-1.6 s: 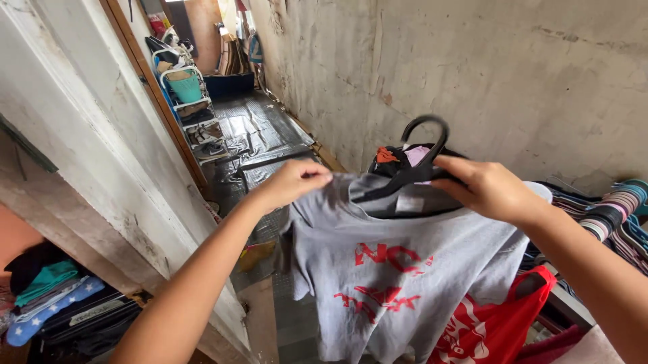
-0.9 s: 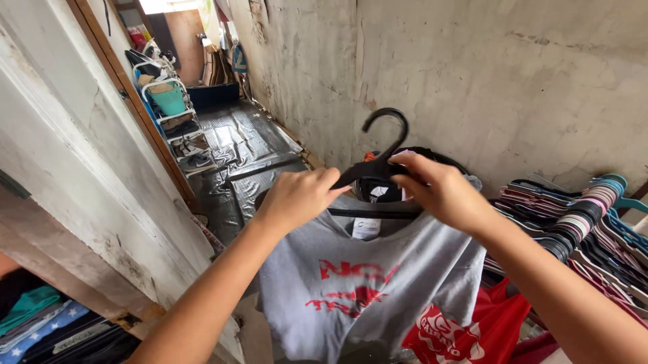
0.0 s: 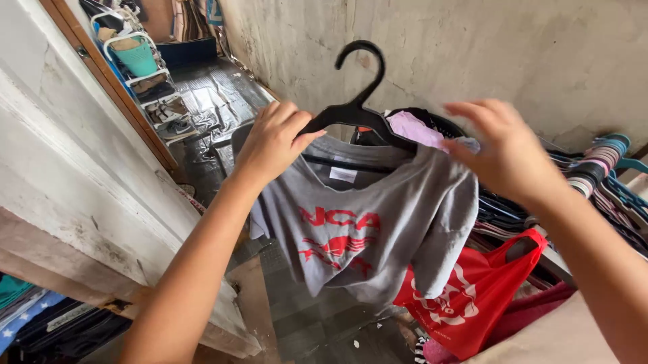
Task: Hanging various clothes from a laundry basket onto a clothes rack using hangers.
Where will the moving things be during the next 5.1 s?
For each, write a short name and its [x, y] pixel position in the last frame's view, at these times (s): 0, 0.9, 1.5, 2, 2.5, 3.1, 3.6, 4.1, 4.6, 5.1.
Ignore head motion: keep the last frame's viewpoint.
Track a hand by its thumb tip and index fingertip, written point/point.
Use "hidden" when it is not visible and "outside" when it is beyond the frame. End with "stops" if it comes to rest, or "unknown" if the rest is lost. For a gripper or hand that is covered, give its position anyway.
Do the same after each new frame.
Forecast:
gray T-shirt with red print: [349, 224] [403, 198] [586, 223] outside outside outside outside outside outside outside
black plastic hanger: [352, 113] [505, 80] outside hidden hidden hidden hidden outside outside hidden
left hand: [321, 136]/[308, 123] [295, 181]/[292, 168] [385, 240]/[380, 241] outside outside outside outside outside outside outside
right hand: [438, 150]/[442, 110] [508, 128]/[533, 99] outside unknown

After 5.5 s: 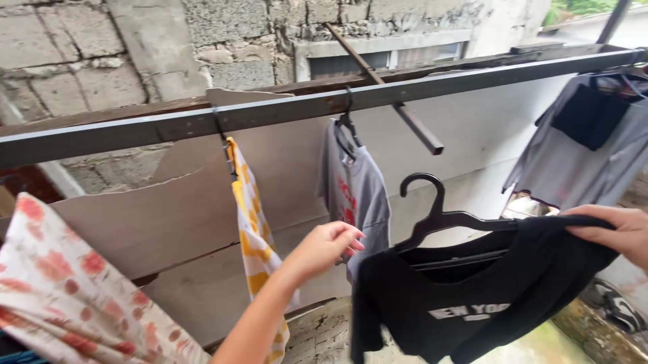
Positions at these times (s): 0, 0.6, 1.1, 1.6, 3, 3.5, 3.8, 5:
black New York shirt on a hanger: [476, 293] [429, 213] [405, 197] [406, 205] hidden hidden hidden hidden
left hand: [355, 234]/[363, 239] [347, 206]/[352, 211] [308, 221]/[315, 225] [236, 264]/[244, 275] unknown
right hand: [572, 229]/[556, 218] [455, 145]/[455, 134] [420, 152]/[427, 143] [392, 219]/[393, 212] outside outside outside outside/[104, 362]

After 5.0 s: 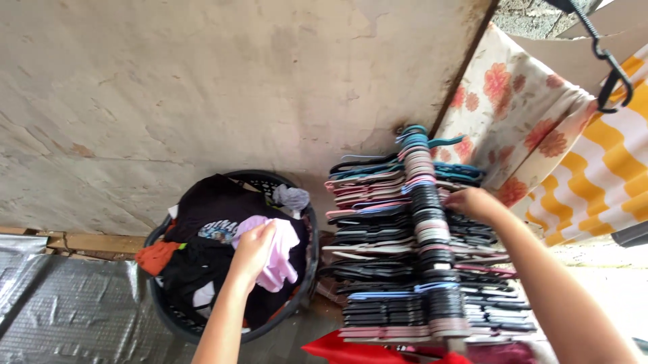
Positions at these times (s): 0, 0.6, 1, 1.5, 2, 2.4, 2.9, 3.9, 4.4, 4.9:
pink underwear: [271, 248] [306, 246] [310, 245] [308, 248] [308, 252] [306, 255] [307, 261] [311, 268] [324, 279] [325, 278]
light blue wire hanger: hidden hidden hidden hidden [420, 182] [419, 183] [446, 185] [503, 195] [526, 189] [555, 182]
left hand: [274, 226]/[283, 231] [294, 225]/[300, 234] [301, 223]/[309, 230] [299, 228]/[305, 233] [299, 231]/[304, 235] [301, 231]/[308, 239] [303, 241]/[309, 248] [307, 242]/[310, 254] [316, 242]/[321, 245] [312, 233]/[319, 242]
right hand: [448, 206]/[445, 203] [445, 184]/[443, 180] [435, 189]/[430, 186] [430, 188]/[422, 187] [429, 180]/[426, 176] [421, 181]/[420, 177] [454, 178]/[444, 163] [526, 175]/[510, 155] [536, 156]/[511, 133] [568, 128]/[548, 115]

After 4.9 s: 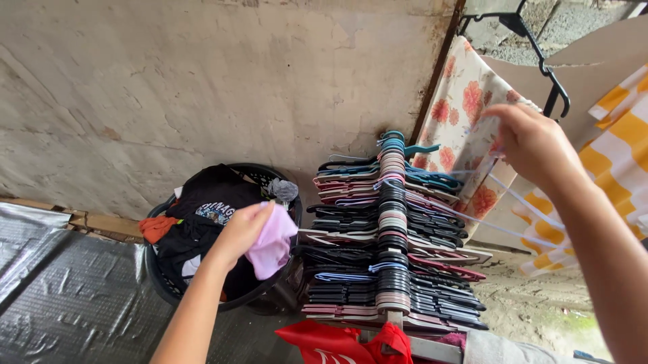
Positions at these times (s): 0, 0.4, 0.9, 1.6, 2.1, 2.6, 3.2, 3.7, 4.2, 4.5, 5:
pink underwear: [271, 241] [273, 226] [168, 249] [160, 281] [209, 261] [190, 234] [224, 245] [252, 205] [307, 184] [397, 210] [646, 221]
light blue wire hanger: [486, 182] [325, 187] [208, 186] [107, 191] [154, 217] [160, 197] [191, 181] [197, 154] [253, 111] [399, 101] outside
left hand: [272, 207]/[280, 217] [254, 182]/[266, 188] [128, 191]/[158, 198] [114, 231]/[147, 243] [127, 278]/[132, 275] [110, 200]/[111, 172] [162, 185]/[176, 174] [148, 163]/[173, 132] [227, 116]/[231, 80] [350, 112]/[347, 60] [546, 97]/[538, 86]
right hand: [497, 133]/[479, 120] [350, 149]/[344, 129] [218, 172]/[203, 177] [125, 189]/[113, 191] [175, 216]/[174, 233] [163, 206]/[164, 208] [213, 185]/[213, 171] [323, 171]/[313, 163] [367, 164]/[364, 143] [522, 185]/[513, 179] outside

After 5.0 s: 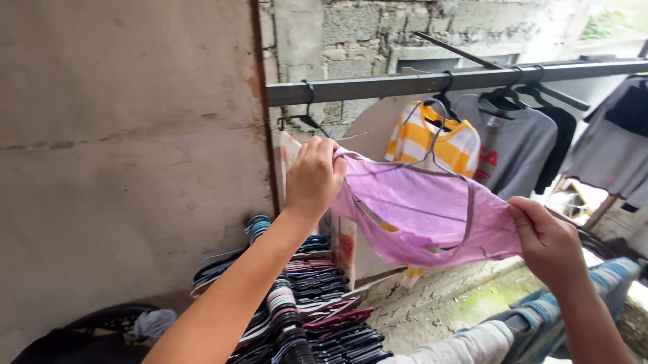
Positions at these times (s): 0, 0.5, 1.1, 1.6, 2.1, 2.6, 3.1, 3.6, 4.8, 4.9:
pink underwear: [425, 212] [416, 175] [366, 164] [315, 147] stops
light blue wire hanger: [430, 162] [423, 110] [359, 112] [328, 103] stops
left hand: [343, 161]/[335, 156] [335, 180]/[322, 173] [239, 196]/[228, 191] [186, 245]/[179, 244] outside outside outside outside [72, 350]/[68, 336] [74, 350]/[70, 338]
right hand: [511, 212]/[511, 201] [471, 152]/[473, 147] [388, 137]/[390, 139] [336, 145]/[336, 135] outside outside outside outside/[201, 361] [290, 271]/[289, 269] [288, 270]/[286, 266]

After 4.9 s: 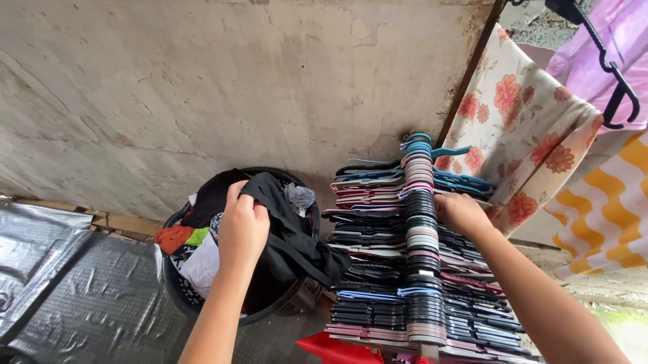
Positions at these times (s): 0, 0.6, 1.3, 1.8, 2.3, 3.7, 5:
black underwear: [289, 233] [292, 235] [292, 240] [312, 193] [183, 192] [394, 127] [614, 83]
light blue wire hanger: hidden hidden [526, 169] [452, 122] [269, 144] [384, 61] outside
left hand: [256, 201]/[255, 189] [262, 205]/[261, 194] [274, 197]/[272, 190] [284, 126]/[282, 123] [37, 123]/[61, 111] [325, 74]/[354, 23] [473, 88]/[470, 47]
right hand: [437, 213]/[437, 208] [434, 207]/[437, 201] [526, 158]/[512, 148] [430, 170]/[429, 165] [303, 179]/[300, 160] [524, 153]/[520, 126] outside

